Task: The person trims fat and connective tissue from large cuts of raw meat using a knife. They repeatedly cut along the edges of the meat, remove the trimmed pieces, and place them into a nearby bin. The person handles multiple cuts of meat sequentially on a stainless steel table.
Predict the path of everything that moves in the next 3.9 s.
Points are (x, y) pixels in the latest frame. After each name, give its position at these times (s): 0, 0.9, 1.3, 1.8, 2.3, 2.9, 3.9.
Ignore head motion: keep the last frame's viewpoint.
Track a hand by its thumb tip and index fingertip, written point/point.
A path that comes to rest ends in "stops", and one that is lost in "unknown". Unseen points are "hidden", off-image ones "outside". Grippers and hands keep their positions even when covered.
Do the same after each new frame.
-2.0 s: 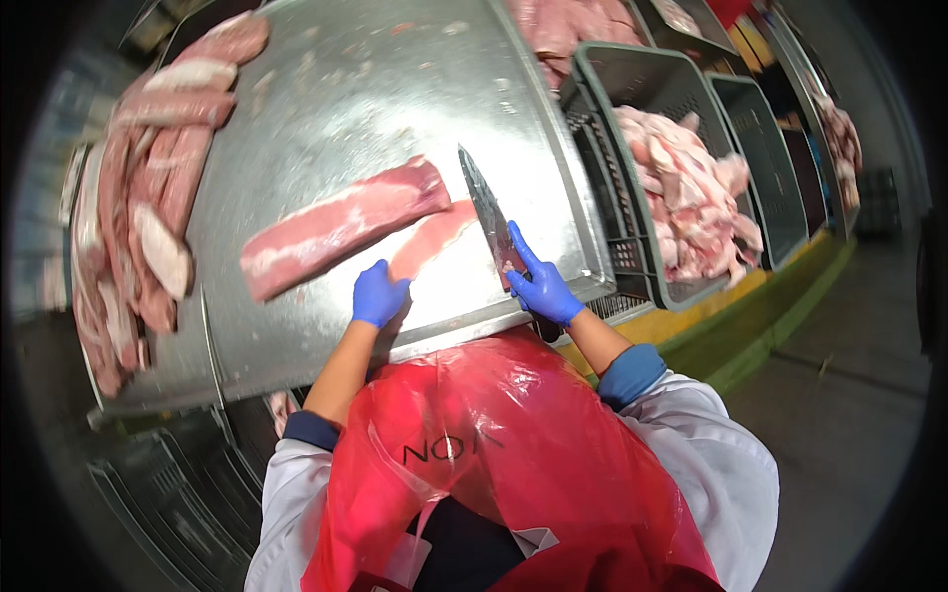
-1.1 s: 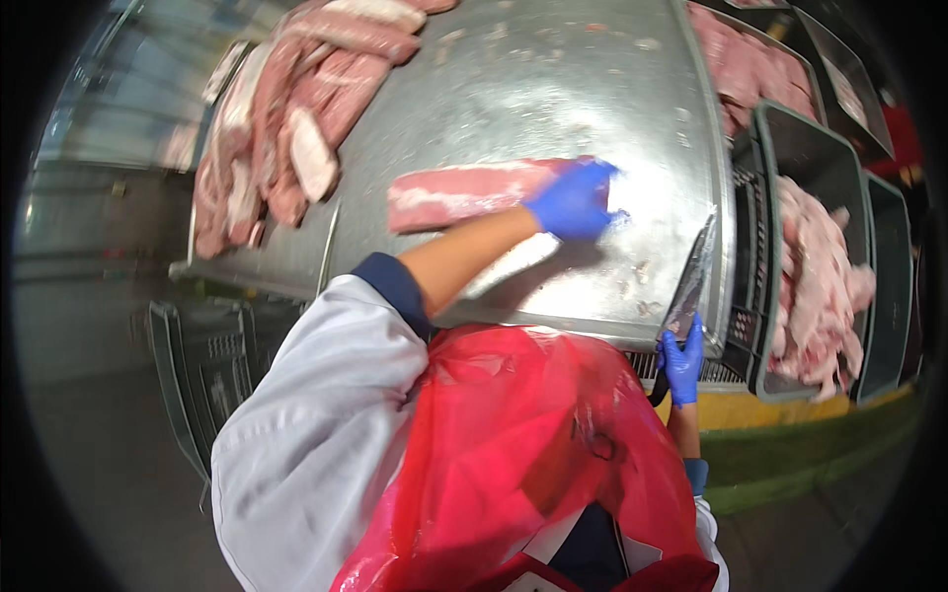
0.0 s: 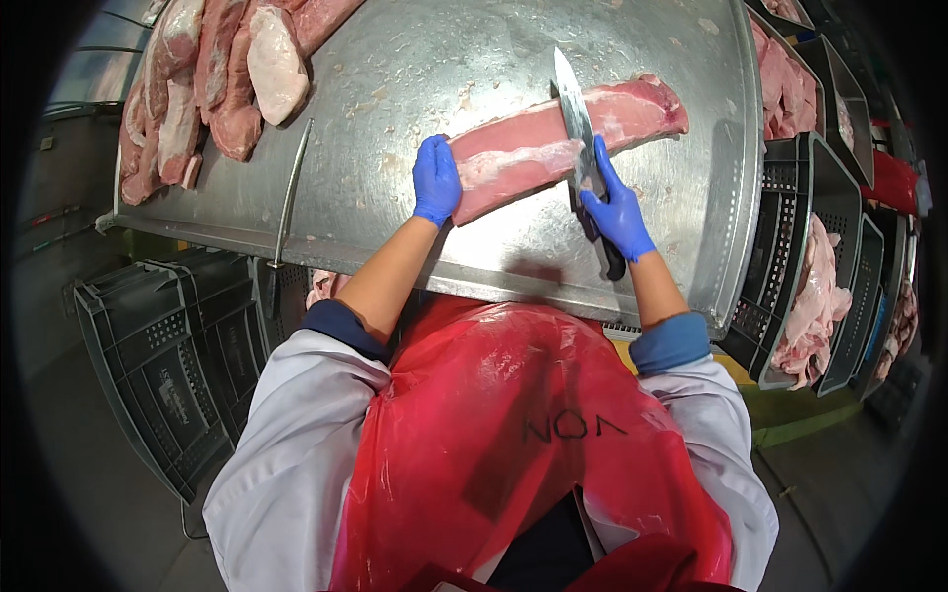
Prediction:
large black-handled knife: (584, 155) (598, 287) (616, 167) (563, 190) (556, 208) (613, 180) (538, 221)
lean pork loin: (555, 145) (565, 137) (561, 125) (576, 123) (559, 127) stops
small fat trimming: hidden hidden hidden hidden (531, 142) (531, 142) (500, 149)
left hand: (444, 145)/(446, 141) (493, 149)/(474, 129) (544, 124)/(530, 124) (542, 115)/(545, 119) (430, 138)/(432, 138) (493, 130)/(473, 113) (523, 125)/(520, 129)
right hand: (587, 200)/(599, 156) (604, 319)/(623, 267) (607, 196)/(633, 150) (561, 211)/(566, 157) (555, 230)/(567, 175) (595, 199)/(630, 158) (539, 229)/(542, 171)

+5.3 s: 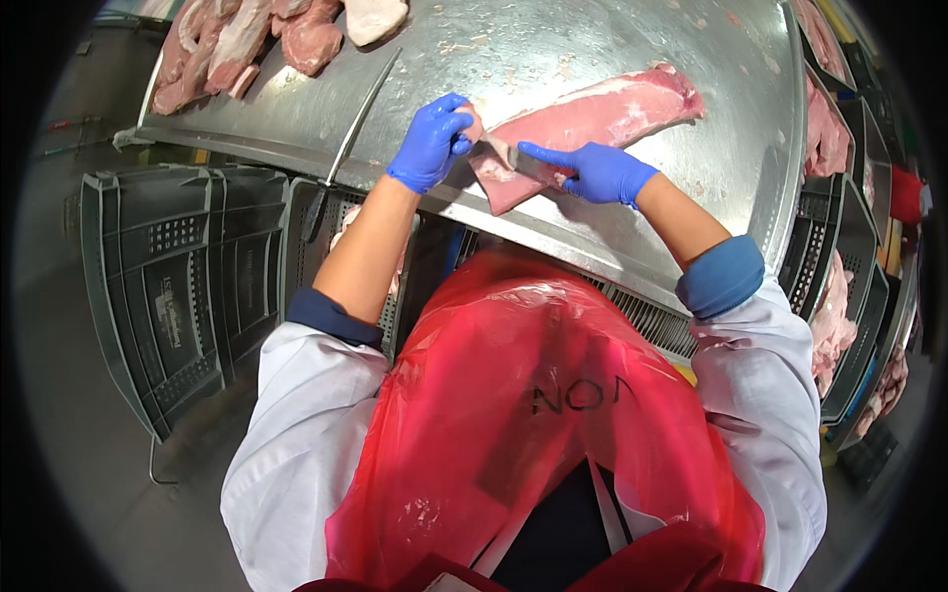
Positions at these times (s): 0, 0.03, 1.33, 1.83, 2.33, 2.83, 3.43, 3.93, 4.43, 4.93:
large black-handled knife: (539, 169) (535, 172) (667, 106) (727, 188) (663, 96) (646, 110) (696, 162) (608, 65) (638, 139) (592, 126)
lean pork loin: (584, 126) (579, 127) (561, 138) (590, 134) (577, 131) (590, 133) (572, 129) (576, 141) (576, 134) (568, 128)
left hand: (467, 117)/(465, 125) (460, 122)/(456, 131) (473, 208)/(448, 160) (607, 119)/(576, 93) (604, 76)/(599, 82) (611, 79)/(606, 82) (553, 74)/(557, 55) (592, 94)/(590, 87) (598, 93)/(594, 88) (600, 83)/(602, 75)
right hand: (571, 187)/(531, 151) (566, 188)/(526, 154) (675, 127)/(664, 84) (726, 219)/(735, 165) (662, 114)/(679, 78) (651, 121)/(637, 79) (711, 196)/(699, 141) (617, 83)/(608, 46) (649, 161)/(629, 106) (606, 152)/(589, 98)

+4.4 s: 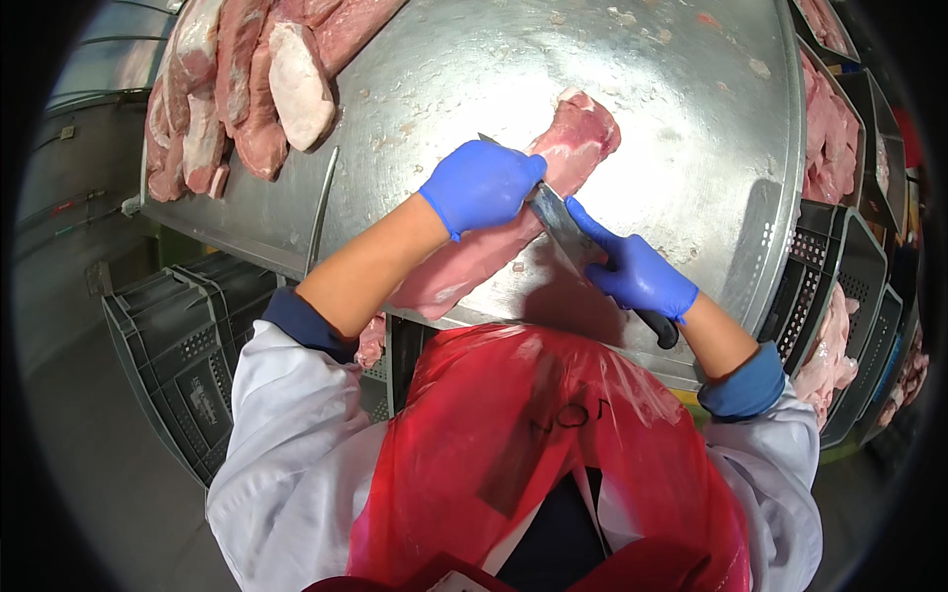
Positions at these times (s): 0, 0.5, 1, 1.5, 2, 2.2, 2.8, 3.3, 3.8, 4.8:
large black-handled knife: (570, 237) (526, 218) (521, 286) (418, 316) (648, 176) (647, 110) (727, 232) (622, 113) (610, 214) (601, 263)
lean pork loin: (515, 222) (503, 222) (506, 228) (511, 211) (511, 211) (511, 211) (543, 190) (519, 191) (515, 203) (504, 208)
strip of trimmed meat: hidden hidden hidden (371, 358) (286, 362) (289, 382) hidden hidden hidden hidden
thin sinew trimming: hidden hidden hidden hidden hidden hidden hidden (603, 105) (590, 97) (512, 84)
left hand: (522, 190)/(520, 180) (515, 188)/(520, 174) (501, 188)/(510, 172) (283, 300)/(292, 251) (247, 411)/(247, 411) (262, 375)/(261, 370) (611, 151)/(600, 103) (602, 103)/(599, 100) (594, 85)/(588, 85) (507, 60)/(505, 63)
right hand: (583, 262)/(560, 196) (543, 246)/(522, 184) (536, 302)/(514, 248) (444, 324)/(405, 287) (647, 206)/(670, 153) (641, 125)/(658, 79) (714, 268)/(739, 222) (617, 146)/(632, 95) (622, 231)/(611, 173) (606, 284)/(598, 219)

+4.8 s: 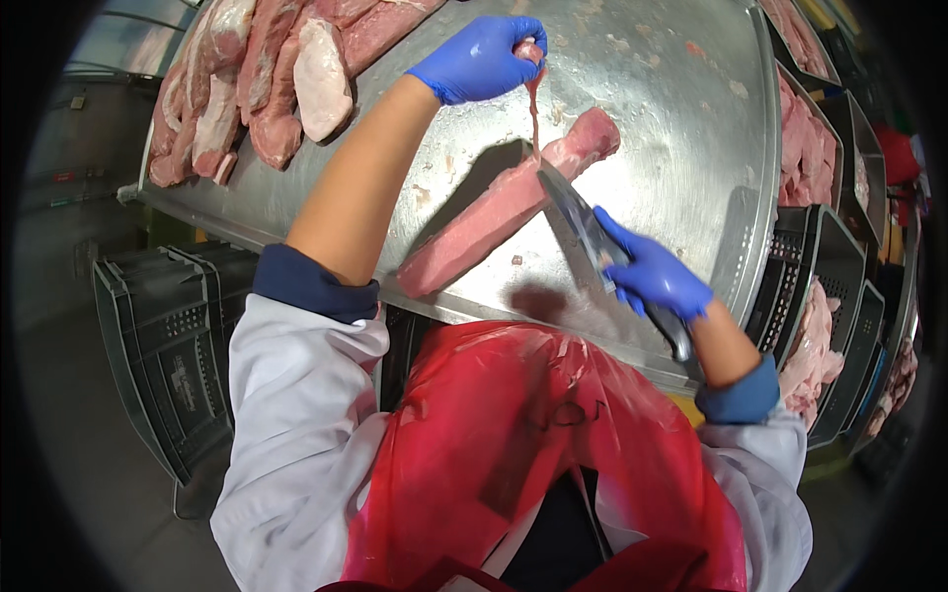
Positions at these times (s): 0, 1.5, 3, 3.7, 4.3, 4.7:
large black-handled knife: (598, 249) (594, 168) (528, 265) (706, 361) (702, 329) (709, 320)
lean pork loin: (507, 204) (507, 204) (507, 204) (534, 188) (556, 175) (540, 191)
thin sinew trimming: (532, 81) (261, 389) hidden hidden hidden hidden
rectangular pork loin piece: hidden hidden (426, 259) hidden (812, 145) (812, 145)
left hand: (530, 61)/(528, 64) (257, 390)/(253, 391) (408, 265)/(427, 236) unknown
right hand: (604, 266)/(595, 211) (588, 191)/(586, 175) (541, 293)/(551, 286) (686, 390)/(698, 381) (693, 370)/(702, 356) (706, 357)/(714, 339)

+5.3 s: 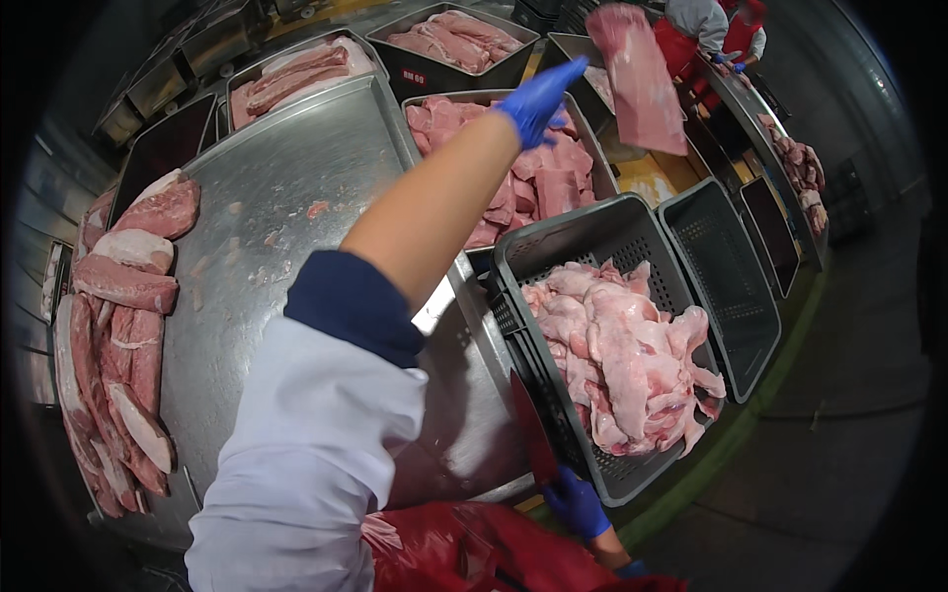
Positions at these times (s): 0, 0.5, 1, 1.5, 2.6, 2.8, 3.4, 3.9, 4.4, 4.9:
large black-handled knife: (538, 444) (451, 425) (405, 385) (415, 379) (382, 380) (313, 323) (289, 312) (244, 310) (259, 372) (270, 410)
fat-capped pork loin: (126, 283) (126, 283) (126, 283) (122, 278) (241, 401) (246, 401) (223, 385) (228, 377) (232, 388) (239, 403)
left hand: (587, 61)/(562, 84) (267, 428)/(255, 416) (140, 397)/(118, 408) (138, 276)/(138, 280) (258, 396)/(217, 359) (264, 387)/(224, 350) (223, 345)/(190, 321) (230, 342)/(206, 313) (232, 333)/(203, 310) (240, 383)/(213, 358)
right hand: (543, 487)/(550, 469) (476, 461)/(473, 443) (408, 405)/(410, 394) (416, 406)/(417, 396) (373, 400)/(380, 382) (303, 338)/(323, 298) (286, 324)/(298, 286) (242, 322)/(248, 285) (259, 370)/(254, 334) (275, 417)/(266, 376)

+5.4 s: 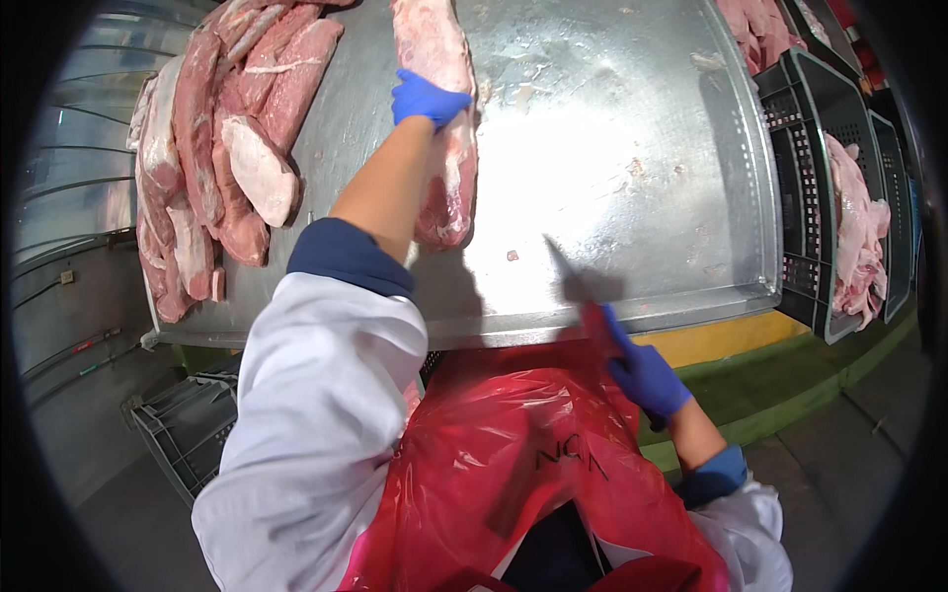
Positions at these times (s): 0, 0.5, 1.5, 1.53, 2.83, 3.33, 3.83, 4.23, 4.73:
large black-handled knife: (595, 326) (718, 297) (554, 173) (542, 184) (551, 307) (544, 258) (627, 185) (737, 217) (703, 144)
fat-capped pork loin: (444, 118) (461, 161) (496, 181) (495, 180) (443, 234) (443, 234) (441, 173) (581, 151) (613, 150)
long strip of trimmed meat: hidden hidden (440, 121) (438, 119) hidden (298, 479) hidden hidden hidden
left hand: (468, 100)/(400, 77) (411, 162)/(432, 147) (422, 52)/(418, 61) (418, 48)/(414, 60) unknown
right hand: (617, 361)/(613, 305) (713, 331)/(738, 282) (556, 173)/(506, 144) (565, 186)/(512, 158) (579, 296)/(527, 294) (582, 275)/(536, 234) (635, 214)/(630, 155) (732, 244)/(750, 197) (695, 159)/(721, 121)

